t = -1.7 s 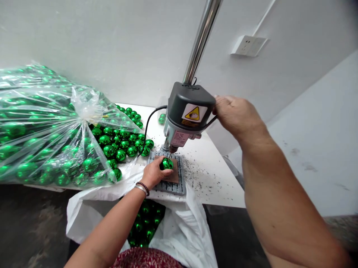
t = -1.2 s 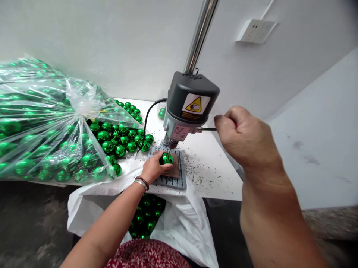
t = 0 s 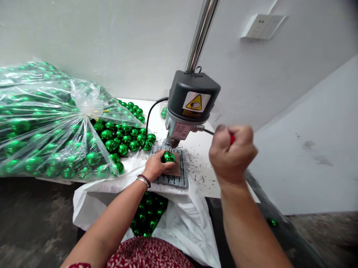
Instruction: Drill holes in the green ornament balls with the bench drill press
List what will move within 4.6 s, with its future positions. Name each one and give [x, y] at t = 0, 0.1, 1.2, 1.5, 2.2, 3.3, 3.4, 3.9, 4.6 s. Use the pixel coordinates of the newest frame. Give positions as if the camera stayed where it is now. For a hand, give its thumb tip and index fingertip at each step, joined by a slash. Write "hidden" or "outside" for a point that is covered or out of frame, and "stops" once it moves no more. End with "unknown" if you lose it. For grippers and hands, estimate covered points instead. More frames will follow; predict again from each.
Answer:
drill press lever with red knob: [227, 138] [231, 114] [236, 107] [238, 107] [236, 108] [237, 106] [238, 114] [230, 140] [213, 159]
green ornament ball: [147, 146] [147, 146] hidden hidden [161, 157] [168, 158] stops
left hand: [173, 164]/[170, 155] [173, 165]/[170, 155] [148, 148]/[154, 140] [147, 146]/[150, 142] [164, 159]/[162, 153] [170, 162]/[166, 153] stops
right hand: [217, 127]/[219, 138] [226, 103]/[229, 116] [225, 97]/[230, 109] [227, 95]/[230, 108] [227, 96]/[232, 109] [226, 96]/[236, 109] [227, 101]/[235, 115] [219, 131]/[221, 139] [206, 150]/[209, 154]

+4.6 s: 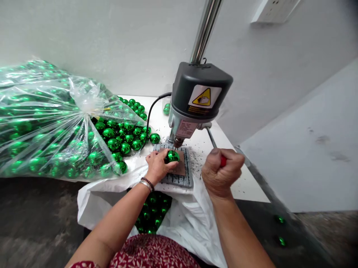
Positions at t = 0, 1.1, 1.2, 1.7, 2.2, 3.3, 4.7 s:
drill press lever with red knob: [222, 159] [252, 113] [251, 114] [251, 118] [252, 118] [246, 135] [251, 108]
green ornament ball: [121, 167] [116, 158] [115, 156] [158, 157] [165, 155] [172, 155] [170, 157]
left hand: [176, 163]/[171, 153] [122, 172]/[122, 167] [126, 171]/[128, 161] [161, 161]/[162, 151] [170, 162]/[165, 147] [176, 164]/[175, 150] [174, 165]/[174, 152]
right hand: [214, 150]/[217, 153] [238, 102]/[239, 113] [238, 102]/[238, 113] [237, 105]/[240, 115] [238, 104]/[240, 116] [233, 122]/[236, 130] [236, 98]/[238, 111]

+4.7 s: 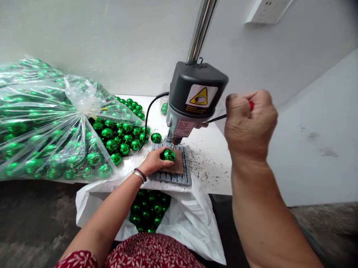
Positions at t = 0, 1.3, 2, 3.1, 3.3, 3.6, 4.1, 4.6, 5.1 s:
drill press lever with red knob: [247, 106] [251, 111] [249, 114] [250, 109] [251, 109] [251, 108] [246, 86] [245, 85] [250, 112]
green ornament ball: [156, 138] [159, 150] [166, 157] [166, 155] [169, 155] [164, 151] [167, 153] [171, 155] [171, 155]
left hand: [173, 164]/[172, 151] [159, 145]/[160, 148] [170, 163]/[170, 152] [171, 159]/[169, 148] [172, 161]/[172, 148] [169, 156]/[166, 147] [171, 159]/[170, 146] [175, 161]/[172, 147] [175, 162]/[173, 150]
right hand: [233, 97]/[235, 109] [234, 99]/[238, 110] [234, 102]/[238, 112] [232, 97]/[238, 108] [237, 93]/[239, 108] [235, 96]/[239, 108] [231, 80]/[240, 92] [231, 79]/[240, 91] [235, 101]/[239, 111]

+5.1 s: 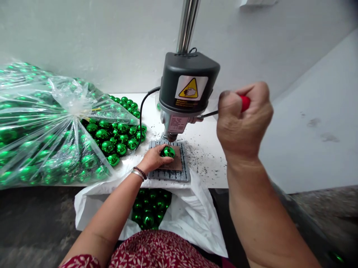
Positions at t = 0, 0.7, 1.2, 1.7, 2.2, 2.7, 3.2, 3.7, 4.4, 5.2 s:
drill press lever with red knob: [242, 103] [223, 146] [216, 153] [243, 95] [242, 98] [241, 100] [241, 101] [241, 102] [240, 103] [241, 85]
green ornament ball: [168, 153] [169, 153] [168, 154] [161, 175] hidden hidden hidden hidden hidden hidden
green ornament ball: [133, 144] [133, 144] [133, 144] [133, 144] [134, 143] [135, 144] [158, 153] [163, 152] [163, 150] [167, 152]
left hand: [172, 160]/[169, 147] [172, 160]/[171, 150] [172, 160]/[170, 148] [157, 169]/[158, 155] [132, 146]/[137, 140] [137, 151]/[135, 138] [162, 159]/[162, 149] [165, 159]/[164, 146] [167, 154]/[163, 144] [169, 161]/[169, 145]
right hand: [226, 92]/[231, 103] [213, 136]/[214, 140] [209, 143]/[210, 146] [222, 86]/[228, 96] [224, 86]/[229, 97] [225, 90]/[229, 99] [224, 89]/[230, 101] [227, 89]/[231, 101] [227, 88]/[229, 101] [224, 78]/[235, 90]

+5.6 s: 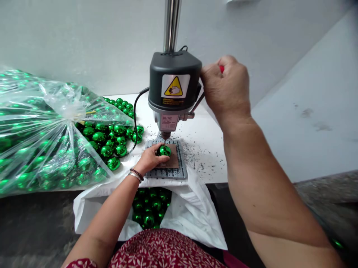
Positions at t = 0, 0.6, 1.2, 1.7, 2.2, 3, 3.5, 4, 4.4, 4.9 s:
drill press lever with red knob: [220, 71] [224, 116] [218, 133] [212, 143] [226, 84] [228, 84] [227, 84] [227, 86] [227, 86] [225, 116]
green ornament ball: [164, 152] [164, 152] [163, 153] [163, 152] [154, 174] hidden hidden hidden hidden hidden
green ornament ball: [136, 138] [136, 138] [136, 138] [136, 138] [136, 138] [137, 139] [145, 146] [160, 149] [165, 153] [165, 153]
left hand: [168, 158]/[165, 144] [169, 158]/[166, 148] [168, 158]/[166, 149] [169, 159]/[166, 147] [150, 160]/[151, 152] [139, 146]/[140, 138] [144, 144]/[145, 138] [163, 151]/[159, 145] [167, 159]/[167, 145] [168, 159]/[165, 146]
right hand: [206, 66]/[216, 78] [209, 106]/[214, 112] [206, 125]/[208, 130] [204, 132]/[205, 136] [210, 79]/[213, 88] [213, 76]/[216, 87] [212, 78]/[216, 87] [208, 78]/[217, 88] [207, 79]/[218, 89] [210, 108]/[213, 114]

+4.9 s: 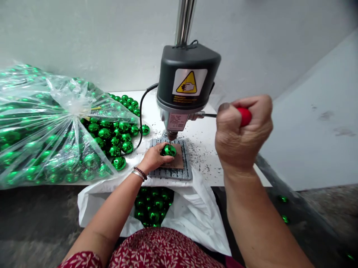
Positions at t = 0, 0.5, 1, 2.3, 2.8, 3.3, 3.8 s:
drill press lever with red knob: [242, 116] [229, 138] [220, 149] [247, 88] [247, 89] [244, 93] [244, 91]
green ornament ball: [145, 130] [145, 130] [145, 130] [145, 129] [132, 122] [153, 153] [160, 156]
left hand: [172, 159]/[170, 145] [172, 159]/[171, 147] [172, 159]/[171, 148] [143, 136]/[150, 128] [136, 126]/[134, 115] [157, 159]/[156, 143] [162, 164]/[162, 148]
right hand: [225, 107]/[228, 113] [215, 128]/[218, 134] [207, 141]/[210, 145] [226, 75]/[230, 88] [226, 78]/[230, 89] [224, 83]/[231, 92] [225, 79]/[231, 93]

